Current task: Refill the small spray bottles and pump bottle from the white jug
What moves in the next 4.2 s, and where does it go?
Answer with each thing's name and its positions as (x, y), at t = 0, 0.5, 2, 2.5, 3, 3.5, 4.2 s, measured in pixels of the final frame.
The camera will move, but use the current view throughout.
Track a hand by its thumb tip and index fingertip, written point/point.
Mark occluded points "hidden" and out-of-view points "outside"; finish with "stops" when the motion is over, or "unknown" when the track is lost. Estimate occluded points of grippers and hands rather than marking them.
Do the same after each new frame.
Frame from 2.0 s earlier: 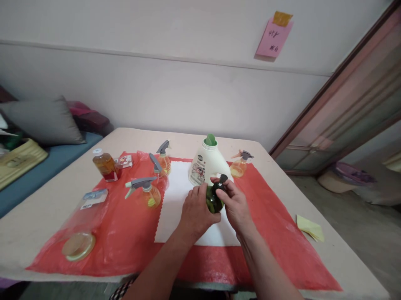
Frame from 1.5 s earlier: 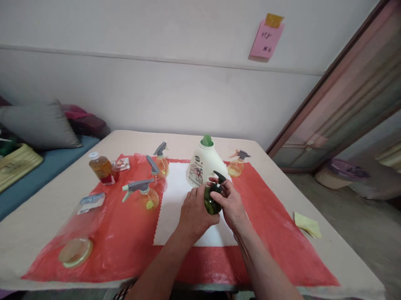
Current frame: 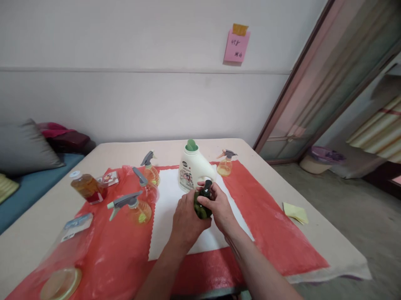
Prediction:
dark green pump bottle: (203, 203) (203, 201) (240, 166) stops
yellow translucent spray bottle: (142, 212) (142, 212) (142, 212) (142, 212) (142, 212) (181, 218) (192, 224)
grey trigger spray head: (125, 202) (125, 202) (125, 202) (125, 202) (129, 200) (154, 205) (171, 202)
left hand: (204, 215)/(198, 191) (205, 213)/(198, 191) (212, 206)/(208, 196) (181, 203)/(181, 202) (131, 200)/(130, 199) (158, 203)/(157, 202) (167, 202)/(165, 185)
right hand: (199, 197)/(201, 185) (199, 197)/(200, 186) (241, 164)/(248, 159) (181, 203)/(183, 199) (167, 213)/(167, 205) (179, 234)/(179, 200) (193, 240)/(187, 211)

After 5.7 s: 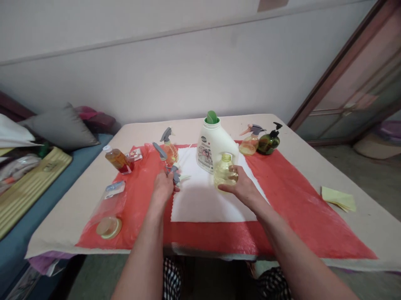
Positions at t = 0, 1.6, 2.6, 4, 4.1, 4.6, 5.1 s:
yellow translucent spray bottle: (224, 171) (187, 168) (203, 175) (199, 176) stops
grey trigger spray head: (175, 175) hidden (177, 185) stops
white jug with green spout: (216, 146) (225, 146) (293, 159) (290, 159) stops
left hand: (172, 173)/(173, 175) (194, 173)/(185, 162) (208, 181)/(203, 165) (221, 161)/(227, 160) stops
right hand: (218, 185)/(227, 168) (218, 148)/(233, 135) (254, 169)/(263, 135) (246, 166)/(253, 138) (246, 166)/(252, 138) (244, 166)/(249, 138) (242, 165)/(247, 138)

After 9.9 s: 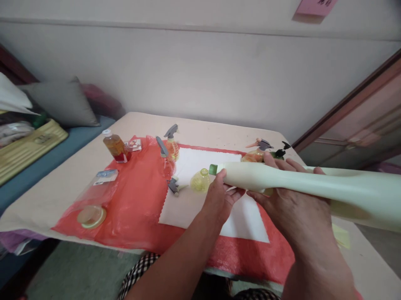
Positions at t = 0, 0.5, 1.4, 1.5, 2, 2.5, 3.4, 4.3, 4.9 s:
yellow translucent spray bottle: (200, 181) (200, 181) (200, 181) (200, 181) (201, 178) (224, 178) (216, 187) (206, 209) (205, 212)
grey trigger spray head: (174, 186) (174, 186) (174, 186) (174, 186) (173, 182) (181, 172) (179, 168) (193, 165) (203, 157)
white jug with green spout: (304, 186) (296, 184) (240, 161) stops
left hand: (224, 169)/(231, 170) (228, 171)/(231, 174) (175, 155)/(174, 156) (176, 162)/(175, 161) (181, 199)/(181, 187) (189, 180)/(183, 169) (180, 169)/(180, 173) (192, 169)/(191, 175) (200, 168)/(196, 166)
right hand: (253, 182)/(263, 153) (251, 183)/(270, 155) (242, 172)/(247, 168) (238, 179)/(248, 173) (195, 186)/(206, 171) (214, 189)/(224, 171) (216, 196)/(217, 175) (200, 214)/(198, 185) (205, 207)/(194, 192)

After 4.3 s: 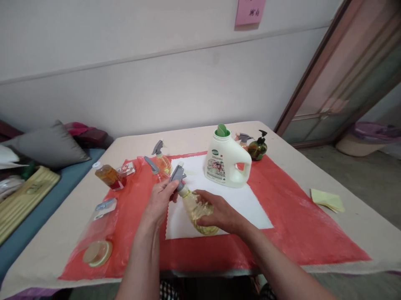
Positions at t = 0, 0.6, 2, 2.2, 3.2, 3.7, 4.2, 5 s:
yellow translucent spray bottle: (200, 213) (197, 216) (197, 212) (196, 206) (247, 187) (252, 169) (254, 161) (254, 161)
grey trigger spray head: (179, 177) (184, 168) (180, 169) (182, 168) (252, 133) (260, 142) (263, 145) (263, 145)
left hand: (179, 180)/(181, 185) (185, 178)/(183, 176) (183, 175)/(194, 179) (186, 177)/(185, 177) (172, 172)/(180, 174) (180, 175)/(183, 175) (190, 177)/(190, 179) (163, 170)/(158, 171)
right hand: (198, 219)/(192, 192) (197, 211)/(187, 200) (199, 205)/(188, 191) (192, 211)/(194, 187) (234, 186)/(227, 168) unknown

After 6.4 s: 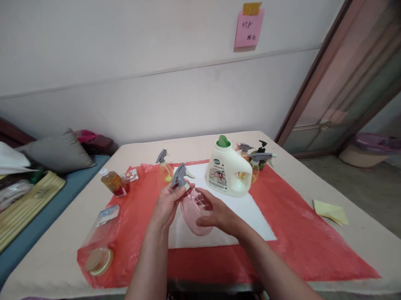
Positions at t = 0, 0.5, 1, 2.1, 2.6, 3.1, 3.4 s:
pink translucent spray bottle: (197, 212) (201, 217) (198, 206) (204, 197) (200, 200) stops
grey trigger spray head: (180, 176) (181, 176) (180, 177) (140, 178) (180, 191) (184, 193) hidden
left hand: (187, 186)/(187, 181) (185, 185)/(188, 181) (188, 184)/(187, 180) (153, 177)/(151, 177) (181, 201)/(180, 196) (184, 193)/(182, 188) (196, 201)/(189, 187)
right hand: (198, 222)/(194, 188) (206, 207)/(197, 193) (193, 220)/(198, 192) (208, 204)/(208, 190) (213, 196)/(214, 188) (225, 174)/(233, 166) (229, 166)/(232, 163)

